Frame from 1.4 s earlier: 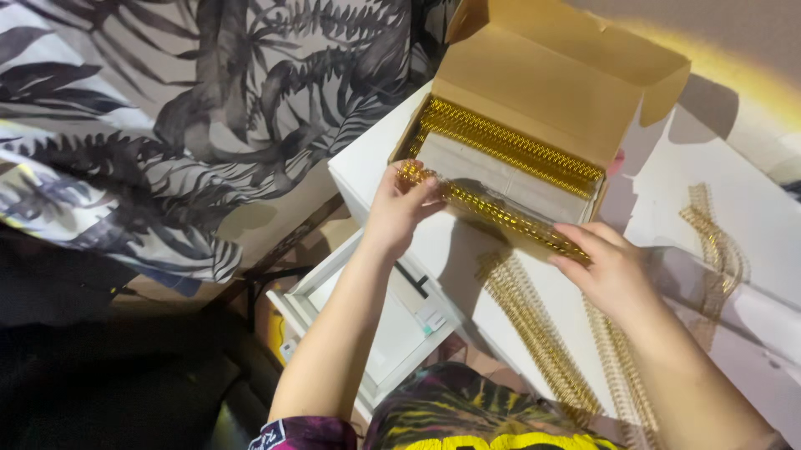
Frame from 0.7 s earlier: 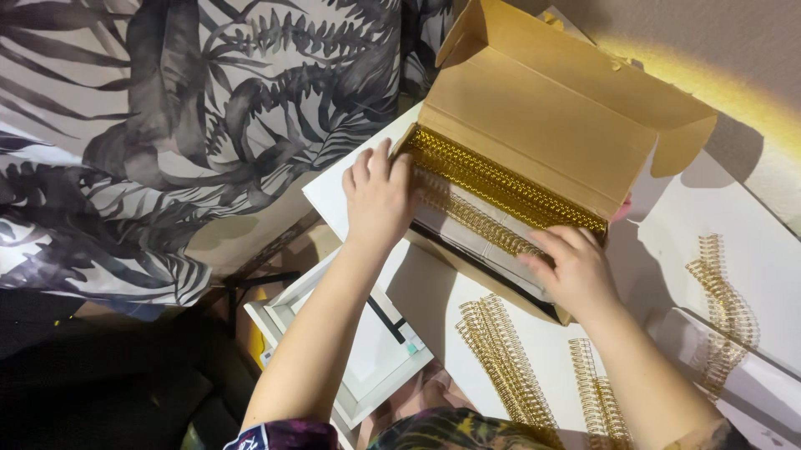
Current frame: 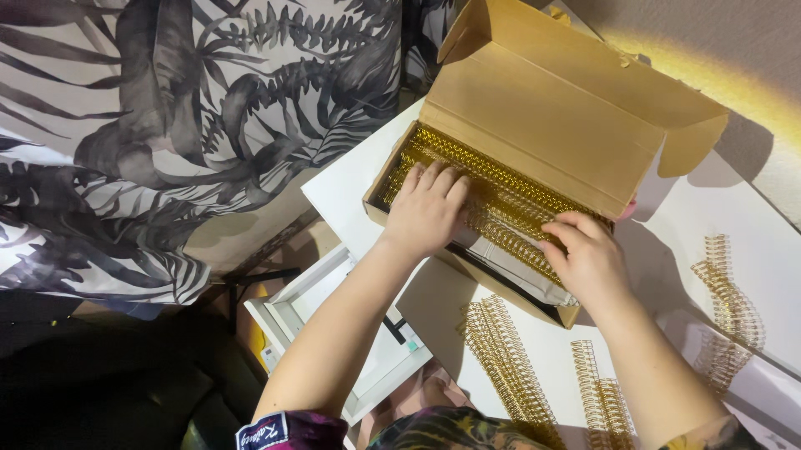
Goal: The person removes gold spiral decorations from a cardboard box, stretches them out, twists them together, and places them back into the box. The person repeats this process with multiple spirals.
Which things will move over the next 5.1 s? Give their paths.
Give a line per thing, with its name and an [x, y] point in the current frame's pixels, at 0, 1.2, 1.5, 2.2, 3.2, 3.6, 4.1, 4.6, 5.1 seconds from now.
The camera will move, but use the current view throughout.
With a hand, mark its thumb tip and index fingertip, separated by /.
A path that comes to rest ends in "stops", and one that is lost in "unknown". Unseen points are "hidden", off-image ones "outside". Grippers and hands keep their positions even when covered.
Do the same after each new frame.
gold wire spiral bundle: [491, 228] [493, 234] [495, 237] [493, 236] [498, 217] [503, 211] [503, 217] [497, 212] [497, 212]
left hand: [467, 211]/[464, 182] [461, 190]/[464, 187] [460, 184]/[470, 181] [457, 192]/[469, 181] [465, 192]/[464, 186] [496, 218]/[498, 160] [499, 222]/[494, 154] [490, 210]/[492, 152] [483, 424]/[495, 394]
right hand: [548, 243]/[547, 229] [550, 246]/[556, 220] [555, 237]/[559, 219] [548, 244]/[550, 228] [540, 249]/[548, 235] [534, 242]/[545, 206] [551, 239]/[580, 201] [553, 254]/[579, 216] [546, 423]/[542, 407]

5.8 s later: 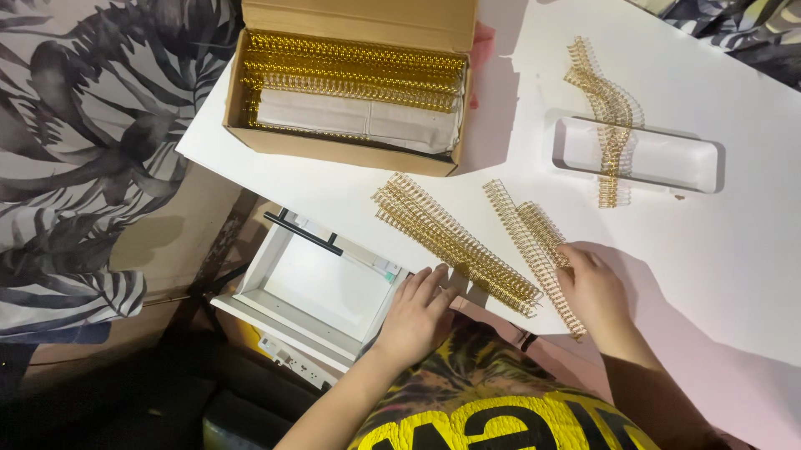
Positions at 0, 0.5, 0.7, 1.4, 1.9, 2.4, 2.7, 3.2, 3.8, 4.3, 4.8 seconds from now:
gold wire spiral: [558, 254] [569, 236] [536, 231] [336, 120] [325, 107] [352, 115] stops
gold wire spiral: [533, 256] [533, 256] [533, 256] [533, 256] [533, 256] [533, 256] [533, 256] [534, 261] [432, 285] [406, 286] [424, 262]
left hand: [449, 317]/[454, 291] [474, 273]/[466, 247] [473, 232]/[445, 199] [270, 119]/[247, 110] [317, 127]/[286, 90] [362, 143]/[320, 108] [366, 145]/[326, 104] [394, 149]/[376, 107] [402, 272]/[411, 257] [389, 279]/[385, 273] [426, 267]/[421, 259]
right hand: [557, 273]/[559, 247] [569, 251]/[574, 231] [549, 250]/[548, 235] [352, 130]/[333, 114] [323, 126]/[309, 104] [422, 132]/[414, 112] [440, 137]/[435, 109] [508, 247]/[513, 222] [443, 244]/[437, 231] [444, 253]/[450, 238] [456, 245]/[456, 230]

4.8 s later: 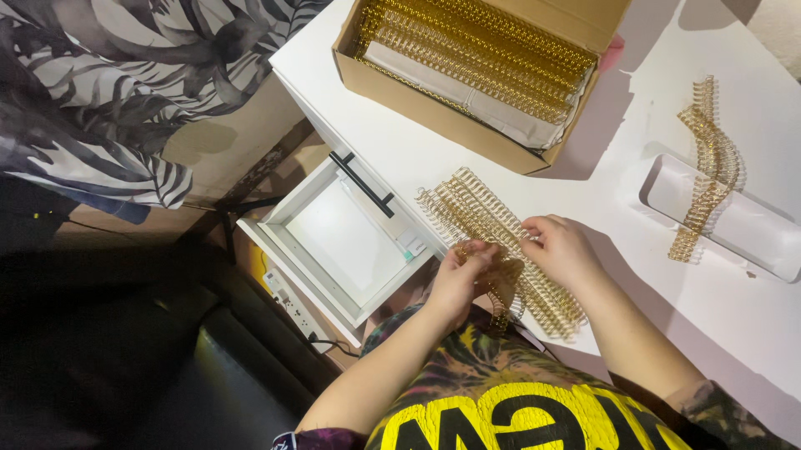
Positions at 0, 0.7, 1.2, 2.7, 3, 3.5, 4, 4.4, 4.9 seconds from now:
gold wire spiral: [466, 250] [466, 241] [453, 225] [461, 227] [460, 228] [456, 225] [446, 215] [449, 182] [435, 178]
gold wire spiral: hidden [563, 223] [558, 238] [550, 239] [548, 232] [528, 249] [526, 238] [582, 232] [570, 223]
tangled bunch of gold wire spirals: [513, 252] [503, 251] [510, 263] [510, 267] [519, 265] [519, 259] [526, 255] [574, 246] [557, 237]
left hand: [492, 253]/[485, 244] [490, 245]/[480, 237] [482, 227]/[463, 224] [499, 228]/[483, 218] [502, 228]/[488, 214] [499, 230]/[484, 216] [457, 204]/[460, 200] [443, 172]/[439, 170] [436, 174]/[395, 152]
right hand: [521, 242]/[524, 227] [553, 238]/[561, 212] [557, 248]/[556, 219] [533, 249]/[533, 216] [529, 237]/[541, 213] [507, 255]/[513, 212] [512, 239]/[511, 188] [582, 240]/[583, 194] [567, 235]/[572, 180]

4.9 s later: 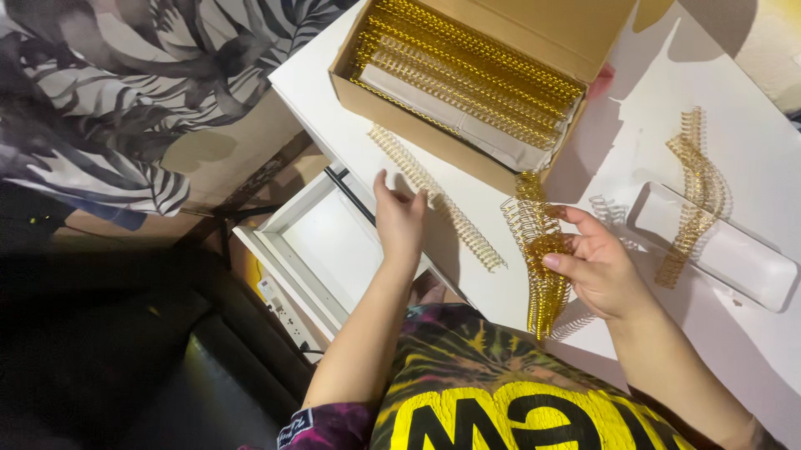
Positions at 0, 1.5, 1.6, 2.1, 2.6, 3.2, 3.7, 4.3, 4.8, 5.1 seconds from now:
gold wire spiral: [546, 250] [251, 352] [250, 354] [240, 348] [266, 323] [330, 319] [375, 317] [544, 255] [507, 223] [487, 215]
tangled bunch of gold wire spirals: [538, 260] [197, 370] [194, 372] [173, 375] [196, 358] [279, 341] [286, 358] [225, 345] [247, 336] [240, 356]
left hand: [421, 196]/[382, 173] [191, 430]/[201, 347] [182, 426]/[199, 367] [122, 399]/[149, 357] [168, 408]/[160, 366] [246, 364]/[252, 320] [248, 357]/[259, 317] [237, 349]/[200, 324] [256, 342]/[220, 318] [250, 355]/[215, 334]
right hand: [543, 262]/[548, 208] [239, 391]/[243, 325] [232, 386]/[238, 331] [216, 385]/[220, 345] [241, 362]/[246, 325] [314, 352]/[324, 304] [369, 322]/[333, 284] [519, 243]/[536, 230] [493, 238]/[495, 203] [466, 214]/[476, 178]

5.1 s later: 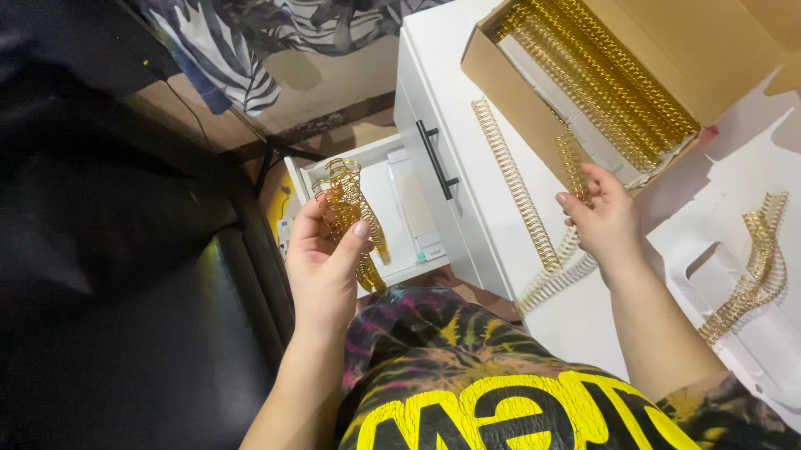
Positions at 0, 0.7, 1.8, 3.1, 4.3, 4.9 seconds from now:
gold wire spiral: [579, 206] [566, 213] [536, 191] [506, 183] stops
tangled bunch of gold wire spirals: [352, 222] [334, 228] [328, 223] [390, 211] [467, 226] [465, 261]
left hand: [364, 224]/[336, 194] [348, 233]/[320, 206] [344, 223]/[314, 197] [401, 220]/[382, 183] [374, 241]/[349, 206] [373, 230]/[430, 240]
right hand: [563, 197]/[585, 168] [552, 185]/[566, 160] [515, 154]/[535, 128] [446, 202]/[431, 173] [491, 231]/[495, 217] [484, 278]/[523, 259]

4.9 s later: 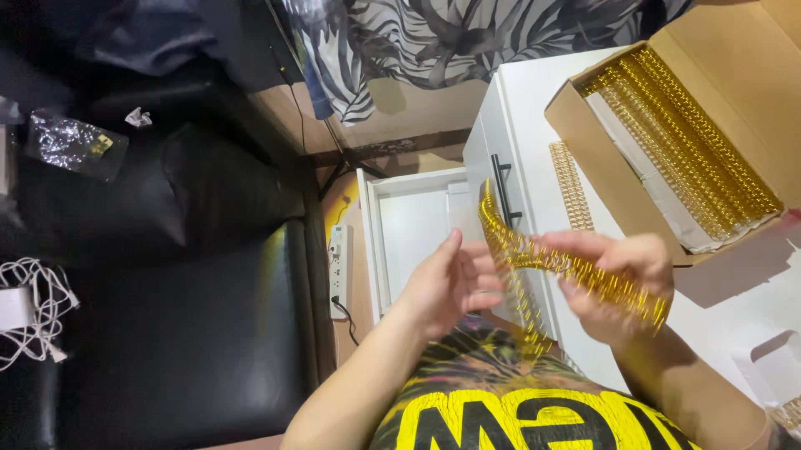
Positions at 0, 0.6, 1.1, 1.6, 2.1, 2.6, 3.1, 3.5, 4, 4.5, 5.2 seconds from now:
tangled bunch of gold wire spirals: [551, 262] [478, 197] [514, 199] [510, 207] [504, 205] [496, 203] [482, 208] [492, 235] [494, 230] [517, 249] [469, 243]
left hand: [461, 230]/[508, 250] [479, 214]/[473, 185] [516, 223]/[506, 188] [522, 230]/[511, 217] [515, 230]/[501, 221] [529, 248]/[468, 169] [495, 232]/[424, 162] [493, 237]/[433, 163] [504, 241]/[449, 170] [485, 230]/[456, 243] [504, 251]/[497, 207]
right hand: [564, 282]/[608, 268] [630, 368]/[512, 272] [519, 266]/[521, 233] [517, 261]/[535, 224] [523, 267]/[533, 231] [515, 284]/[525, 239] [523, 261]/[507, 296] [533, 277]/[533, 251] [536, 287]/[537, 251] [535, 260]/[537, 241] [535, 285]/[528, 247]

